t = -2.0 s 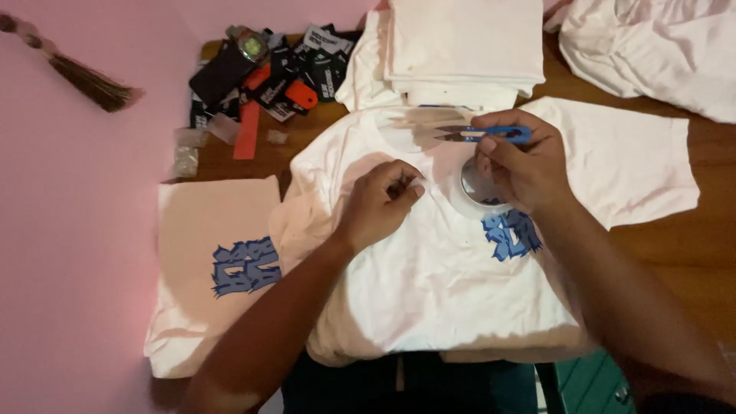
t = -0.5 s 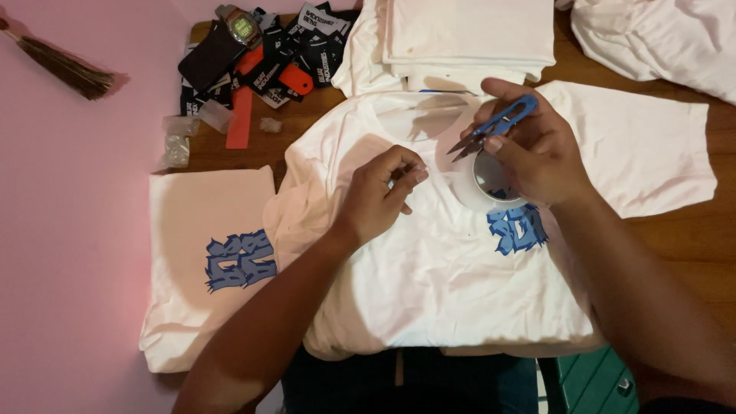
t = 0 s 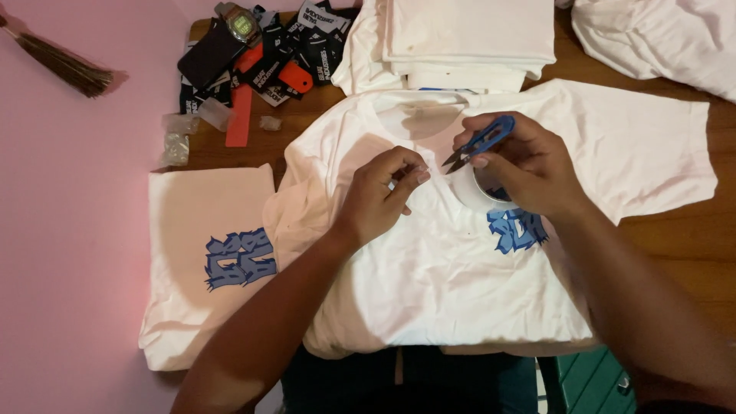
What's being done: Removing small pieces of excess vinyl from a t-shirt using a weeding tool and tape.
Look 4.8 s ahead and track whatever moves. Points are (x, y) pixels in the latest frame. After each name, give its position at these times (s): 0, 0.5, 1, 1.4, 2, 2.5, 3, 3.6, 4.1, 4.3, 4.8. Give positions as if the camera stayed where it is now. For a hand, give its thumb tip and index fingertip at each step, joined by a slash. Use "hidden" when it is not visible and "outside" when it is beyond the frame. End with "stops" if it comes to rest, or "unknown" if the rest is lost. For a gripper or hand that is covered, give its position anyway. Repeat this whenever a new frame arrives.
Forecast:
blue thread snips: (480, 143) (487, 115) (472, 116) (481, 133) (462, 149) (456, 154) (453, 157) (452, 158) (453, 157) (450, 159) (445, 162)
left hand: (420, 174)/(423, 170) (421, 175)/(422, 173) (417, 174)/(419, 171) (421, 175)/(424, 173) (421, 179)/(423, 177) (420, 178)/(424, 177) (421, 180)/(424, 175) (420, 179)/(423, 176) (420, 178)/(423, 176) (420, 178)/(423, 176) (405, 162)/(408, 159)
right hand: (472, 160)/(468, 122) (482, 122)/(477, 92) (472, 127)/(468, 86) (471, 150)/(469, 101) (457, 163)/(448, 128) (450, 168)/(441, 140) (444, 171)/(436, 143) (448, 171)/(441, 149) (448, 171)/(442, 152) (444, 172)/(439, 152) (437, 178)/(432, 161)

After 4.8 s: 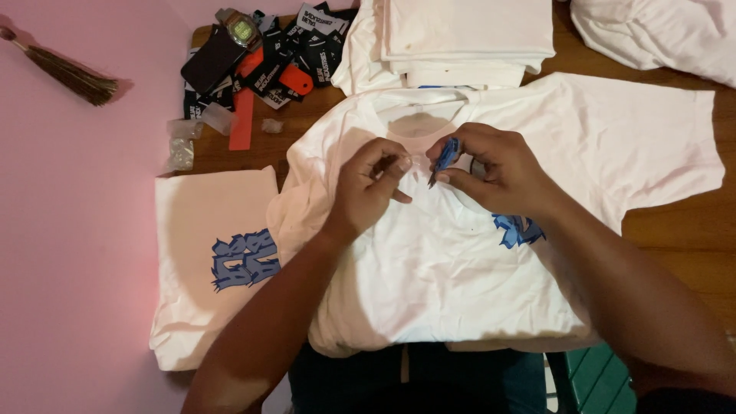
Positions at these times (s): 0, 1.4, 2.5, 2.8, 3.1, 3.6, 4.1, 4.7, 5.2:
blue thread snips: (445, 159) (478, 125) (474, 126) (474, 126) (473, 127) (474, 128) (473, 128) (470, 129) (465, 128)
small crumpled piece of clear tape: (409, 163) (395, 159) (392, 155) (395, 157) (394, 157) (406, 156) (403, 153) (400, 148) hidden
left hand: (406, 160)/(408, 157) (392, 148)/(412, 161) (394, 155)/(391, 135) (398, 156)/(395, 139) (405, 165)/(395, 142) (406, 159)/(406, 146) (400, 152)/(403, 147) (400, 148)/(399, 146) (295, 138)/(294, 128)
right hand: (437, 175)/(432, 157) (472, 135)/(471, 109) (469, 136)/(468, 109) (471, 136)/(468, 109) (468, 138)/(466, 109) (470, 137)/(467, 110) (468, 139)/(466, 111) (464, 139)/(462, 111) (458, 138)/(456, 111)

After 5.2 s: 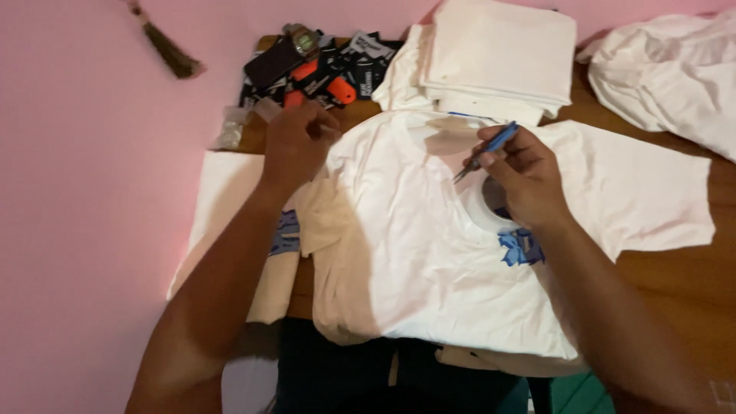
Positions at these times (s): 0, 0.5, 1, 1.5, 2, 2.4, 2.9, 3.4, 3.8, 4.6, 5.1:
blue thread snips: (488, 149) (490, 151) (490, 150) (508, 142) (511, 140) (589, 123) (540, 166) (552, 170) (548, 179) (510, 171) (561, 180)
roll of clear tape: (496, 201) (496, 201) (496, 201) (496, 201) (496, 201) (496, 201) (507, 203) (511, 205) (502, 212) (494, 211) (526, 210)
left hand: (337, 136)/(338, 126) (252, 115)/(263, 105) (297, 107)/(296, 105) (467, 229)/(453, 184) (448, 202)/(454, 197) (453, 205)/(453, 203) (457, 207)/(457, 201) (457, 195)/(454, 188) (448, 190)/(447, 184) (444, 194)/(441, 187) (440, 191)/(436, 190)
right hand: (480, 158)/(482, 134) (485, 160)/(485, 137) (482, 159)/(485, 136) (505, 146)/(505, 127) (508, 144)/(507, 126) (574, 136)/(578, 124) (524, 173)/(522, 163) (524, 189)/(544, 186) (520, 197)/(544, 204) (502, 188)/(495, 170) (546, 202)/(542, 175)

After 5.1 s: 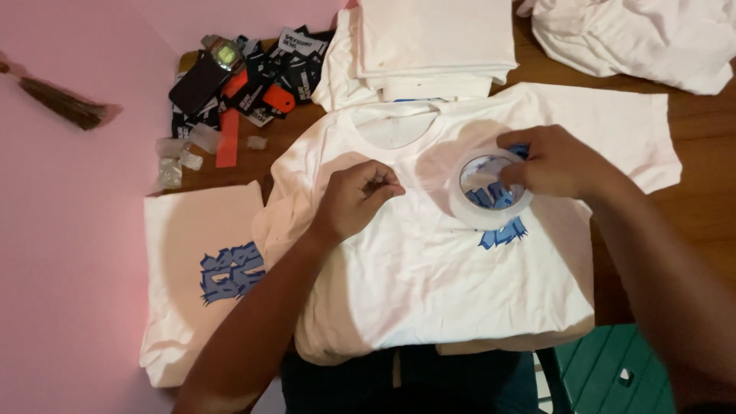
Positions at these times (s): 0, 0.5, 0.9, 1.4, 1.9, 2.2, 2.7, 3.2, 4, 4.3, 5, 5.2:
blue thread snips: (519, 151) (567, 145) (558, 163) (562, 146) (581, 148) (595, 151) (588, 167) (584, 173) (552, 132) (546, 134) (546, 158) (530, 171)
roll of clear tape: (491, 187) (528, 172) (520, 184) (529, 179) (540, 177) (554, 174) (555, 181) (553, 185) (557, 197) stops
left hand: (399, 189)/(394, 189) (395, 188)/(387, 188) (396, 190)/(388, 191) (394, 186)/(387, 186) (391, 186)/(383, 185) (389, 187)/(381, 183) (391, 197)/(379, 196) (393, 197)/(379, 196) (393, 200)/(379, 199) stops
right hand: (507, 177)/(500, 147) (550, 173)/(571, 178) (545, 180)/(576, 192) (543, 166)/(567, 179) (563, 168)/(584, 177) (583, 172)/(604, 177) (583, 176)/(600, 188) (576, 181)/(592, 201) (558, 131)/(531, 109) (547, 137)/(534, 113) (549, 167)/(537, 129) (526, 181)/(516, 146)

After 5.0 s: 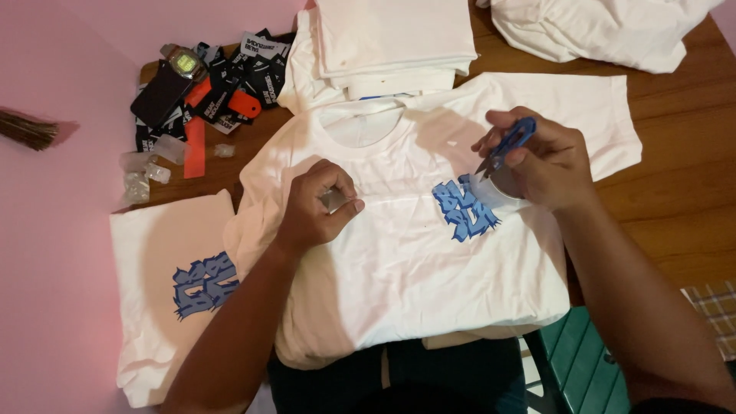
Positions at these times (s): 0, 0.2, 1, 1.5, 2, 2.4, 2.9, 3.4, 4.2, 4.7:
blue thread snips: (506, 145) (491, 159) (482, 162) (482, 163) (483, 161) (486, 159) (485, 158) (479, 162) (475, 166) (492, 145)
left hand: (359, 203)/(347, 201) (359, 203)/(346, 202) (360, 203)/(346, 203) (359, 206)/(346, 205) (359, 207)/(347, 206) (360, 209)/(346, 206) (359, 207)/(345, 205) (359, 209)/(345, 206) (359, 207)/(345, 205) (341, 194)/(328, 192)
right hand: (509, 154)/(495, 117) (488, 170)/(476, 135) (478, 175)/(469, 150) (475, 175)/(469, 153) (476, 175)/(472, 157) (476, 171)/(474, 157) (477, 162)/(473, 148) (470, 175)/(468, 158) (465, 178)/(465, 165) (494, 142)/(487, 125)

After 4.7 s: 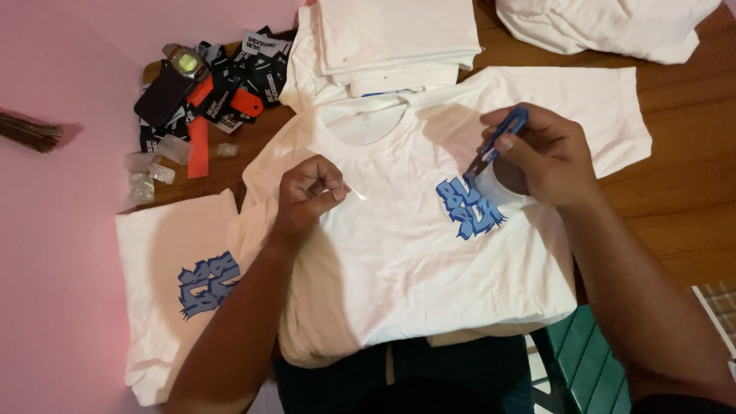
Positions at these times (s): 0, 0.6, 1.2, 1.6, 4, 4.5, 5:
blue thread snips: (497, 140) (575, 87) (686, 156) hidden hidden hidden hidden
strip of clear tape: (351, 192) (331, 186) (340, 189) (341, 186) (338, 194) (335, 194) (307, 194)
left hand: (344, 192)/(331, 191) (328, 194)/(328, 190) (326, 192)/(329, 192) (322, 189)/(325, 188) (300, 193)/(329, 191) (298, 192)/(326, 192) (282, 189)/(299, 192)
right hand: (499, 138)/(492, 120) (570, 91)/(558, 65) (683, 166)/(693, 147) (647, 166)/(651, 154) unknown

